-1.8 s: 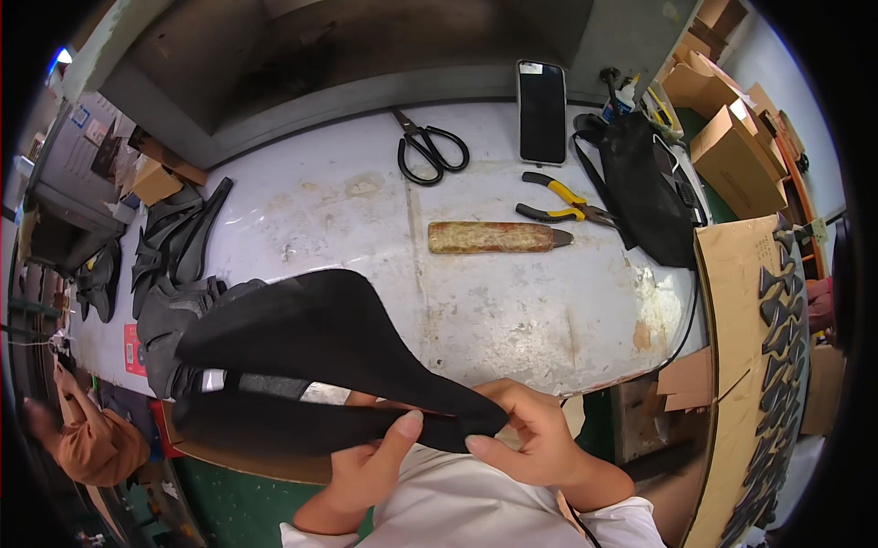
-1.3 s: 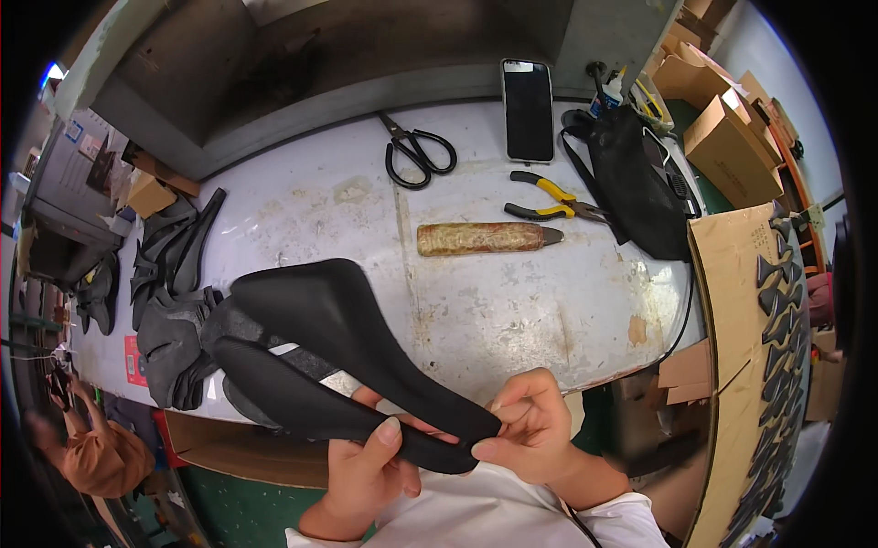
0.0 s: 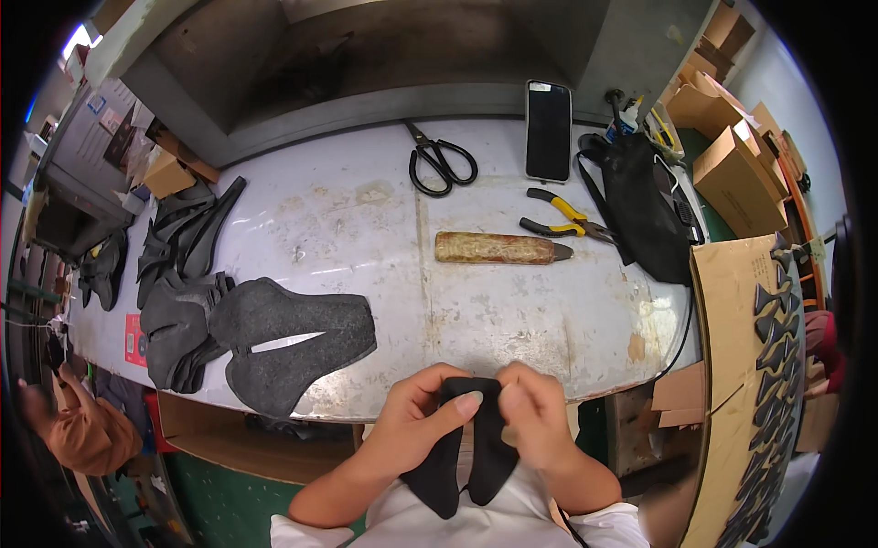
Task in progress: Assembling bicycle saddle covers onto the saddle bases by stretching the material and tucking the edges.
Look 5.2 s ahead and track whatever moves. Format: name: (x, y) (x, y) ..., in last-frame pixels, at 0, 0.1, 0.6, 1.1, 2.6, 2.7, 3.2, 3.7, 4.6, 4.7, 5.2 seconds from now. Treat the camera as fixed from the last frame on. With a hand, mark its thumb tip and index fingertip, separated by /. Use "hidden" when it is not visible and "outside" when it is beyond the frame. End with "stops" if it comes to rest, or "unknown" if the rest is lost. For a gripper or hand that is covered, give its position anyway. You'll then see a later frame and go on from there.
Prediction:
black covered bicycle saddle: (464, 445) (474, 456) (498, 446) (398, 28) stops
black covered bicycle saddle: hidden hidden hidden (339, 35) (489, 457) (475, 449) (480, 484) (483, 467) (465, 446) (463, 446) (450, 439)
left hand: (474, 399)/(476, 393) (472, 401)/(479, 398) (484, 383)/(485, 377) (353, 84)/(345, 61) (474, 445)/(470, 426) (467, 433)/(465, 415) (454, 433)/(455, 414) (454, 403)/(460, 390) (446, 383)/(448, 367) (439, 380)/(443, 364) (410, 373)/(415, 355)
right hand: (497, 390)/(501, 395) (494, 399)/(503, 415) (560, 364)/(533, 378) (582, 371)/(566, 373) (473, 388)/(477, 413) (484, 387)/(483, 410) (473, 400)/(480, 418) (486, 413)/(485, 430) (470, 460)/(469, 469) (466, 463)/(470, 473) (477, 488)/(485, 488)

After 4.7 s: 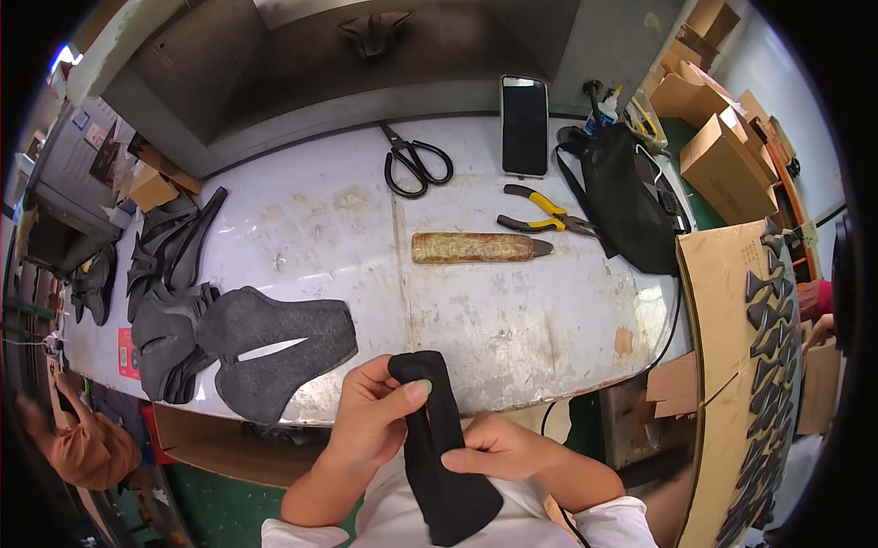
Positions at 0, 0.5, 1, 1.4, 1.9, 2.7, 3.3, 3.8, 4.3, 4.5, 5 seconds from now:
black covered bicycle saddle: (439, 449) (426, 443) (441, 452) (444, 434) (422, 464) (403, 391) (423, 384) (382, 381) (386, 408) (380, 432) (377, 458)
left hand: (419, 384)/(422, 367) (390, 378)/(394, 359) (412, 401)/(417, 379) (423, 410)/(423, 419) (447, 413)/(432, 433) (445, 417)/(431, 394) (464, 449)/(472, 424) (462, 445)/(458, 444) (412, 433)/(416, 398) (423, 442)/(413, 411) (438, 468)/(438, 431)
right hand: (451, 465)/(456, 474) (463, 489)/(472, 489) (456, 424)/(457, 444) (457, 434)/(451, 416) (482, 404)/(470, 392) (448, 431)/(433, 383) (466, 416)/(446, 370) (475, 394)/(464, 357) (456, 424)/(467, 368) (451, 422)/(462, 413) (456, 409)/(460, 439)

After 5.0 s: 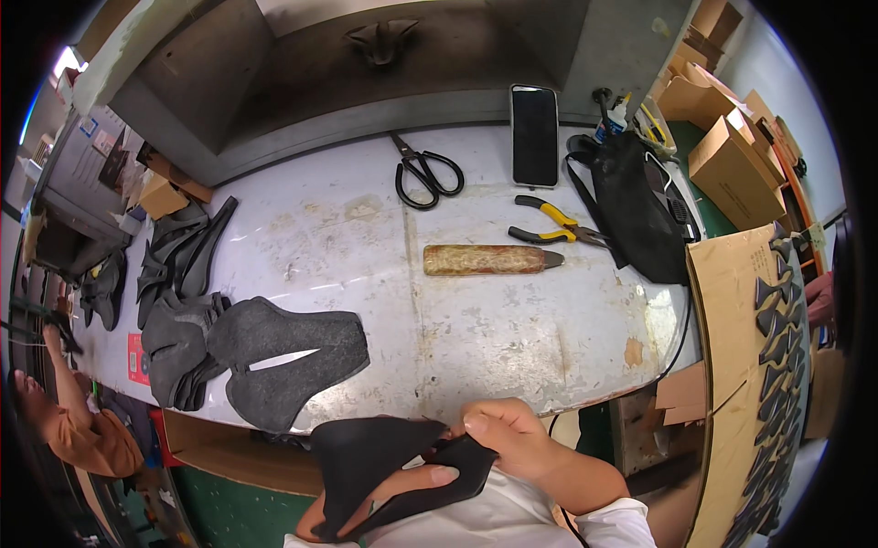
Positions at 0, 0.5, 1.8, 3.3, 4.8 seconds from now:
black covered bicycle saddle: (391, 469) (406, 472) (458, 428) (483, 431) (491, 429)
left hand: (448, 477)/(449, 441) (448, 448)/(450, 428) (380, 388)/(422, 375) (442, 426)/(441, 435) (462, 419)/(460, 435)
right hand: (468, 420)/(471, 449) (479, 408)/(479, 431) (553, 397)/(516, 404) (474, 453)/(476, 415) (505, 417)/(534, 343)

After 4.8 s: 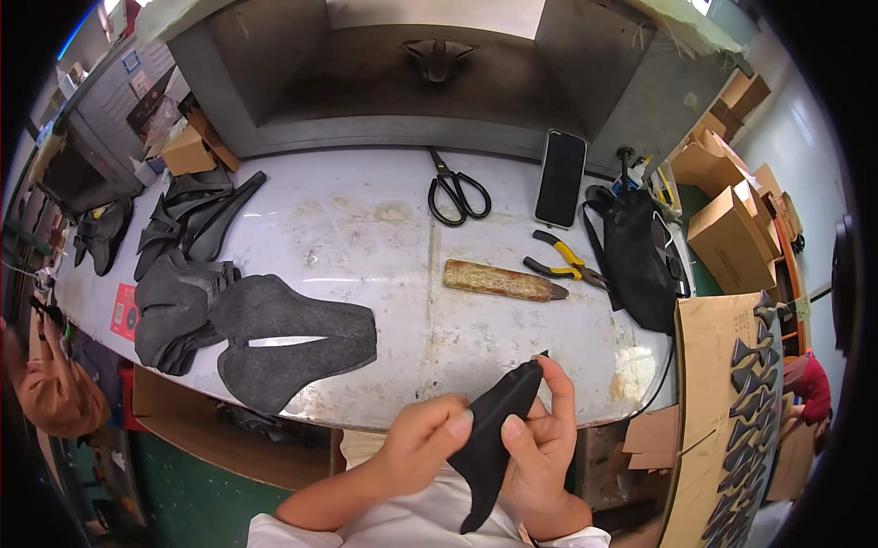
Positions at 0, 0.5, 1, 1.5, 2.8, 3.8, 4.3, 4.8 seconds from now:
black covered bicycle saddle: (494, 432) (491, 419) (486, 418) (524, 394) hidden hidden hidden hidden
glossy black saddle base: hidden hidden hidden hidden hidden (761, 307) (436, 370) (418, 373)
left hand: (470, 419)/(461, 437) (487, 418)/(486, 417) (462, 410)/(460, 419) (438, 412)/(456, 457) (409, 388)/(420, 407) (417, 379)/(440, 383) (396, 355)/(399, 311) (369, 371)/(355, 315)
right hand: (511, 421)/(541, 360) (526, 387)/(537, 346) (536, 375)/(529, 344) (632, 370)/(560, 333) (546, 503)/(543, 478) (734, 354)/(740, 352) (489, 443)/(494, 441) (455, 455)/(463, 449)

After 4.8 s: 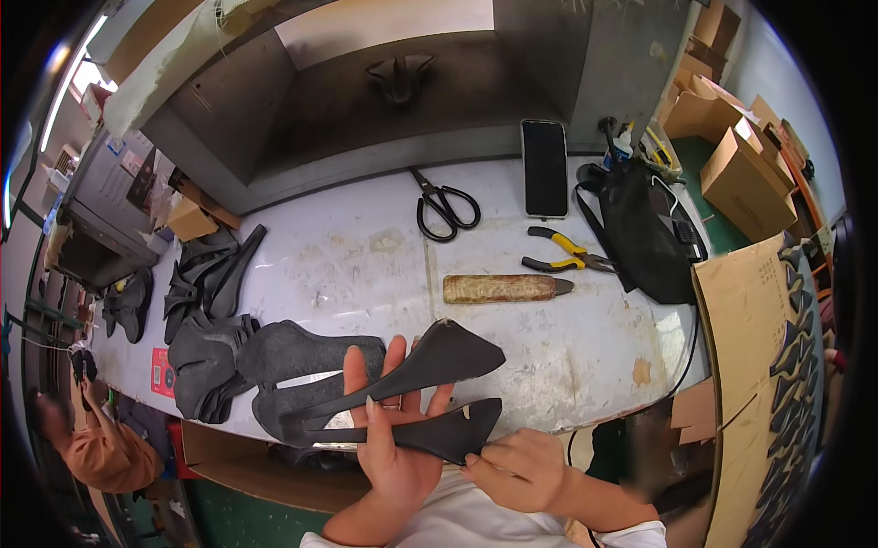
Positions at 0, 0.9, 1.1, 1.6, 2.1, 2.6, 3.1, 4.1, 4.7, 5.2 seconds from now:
glossy black saddle base: (418, 397) (427, 436) (468, 399) (491, 381) (475, 384) (475, 384) (475, 384) (475, 384) (475, 384) hidden
black slotted saddle cover: (302, 370) (302, 370) (302, 370) (302, 370) (302, 370) (308, 371) (233, 424) (552, 463) (476, 404) (476, 392)
left hand: (369, 403)/(353, 352) (404, 471)/(353, 390) (519, 439)/(515, 370) (480, 434)/(484, 403) (406, 401)/(397, 389) (352, 386)/(351, 382) (192, 461)/(190, 442) (453, 486)/(452, 416) (440, 436)/(414, 370) (424, 419)/(391, 354)
right hand: (473, 467)/(477, 462) (547, 424)/(549, 417) (631, 436)/(631, 442) (650, 459)/(653, 452) (553, 434)/(555, 433) (414, 449)/(409, 431) (374, 435)/(372, 401) (675, 503)/(662, 491) (569, 399)/(581, 409) (564, 400)/(574, 403)

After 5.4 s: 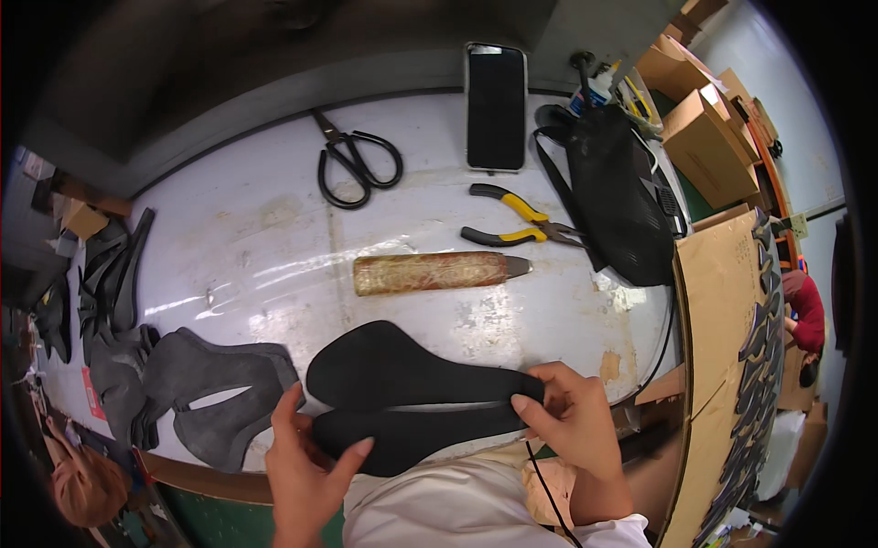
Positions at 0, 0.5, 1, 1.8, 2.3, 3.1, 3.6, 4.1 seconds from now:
glossy black saddle base: hidden hidden (487, 505) (552, 471) (578, 465) (570, 490) (548, 453) (533, 447)
black slotted saddle cover: (412, 401) (431, 488) (404, 486) (544, 532) (556, 535) (556, 539) (566, 515) (555, 498)
left hand: (355, 446)/(296, 392) (350, 504)/(343, 472) outside (394, 502)/(408, 491) (415, 511)/(429, 500) (423, 534)/(429, 521) (426, 533)/(452, 499) (420, 522)/(443, 488)
right hand: (520, 401)/(530, 389) (560, 401)/(461, 411) (485, 524)/(518, 491) (472, 490)/(478, 489) (452, 513)/(453, 515) (458, 528)/(460, 527) (471, 520)/(469, 514) (506, 500)/(510, 490)

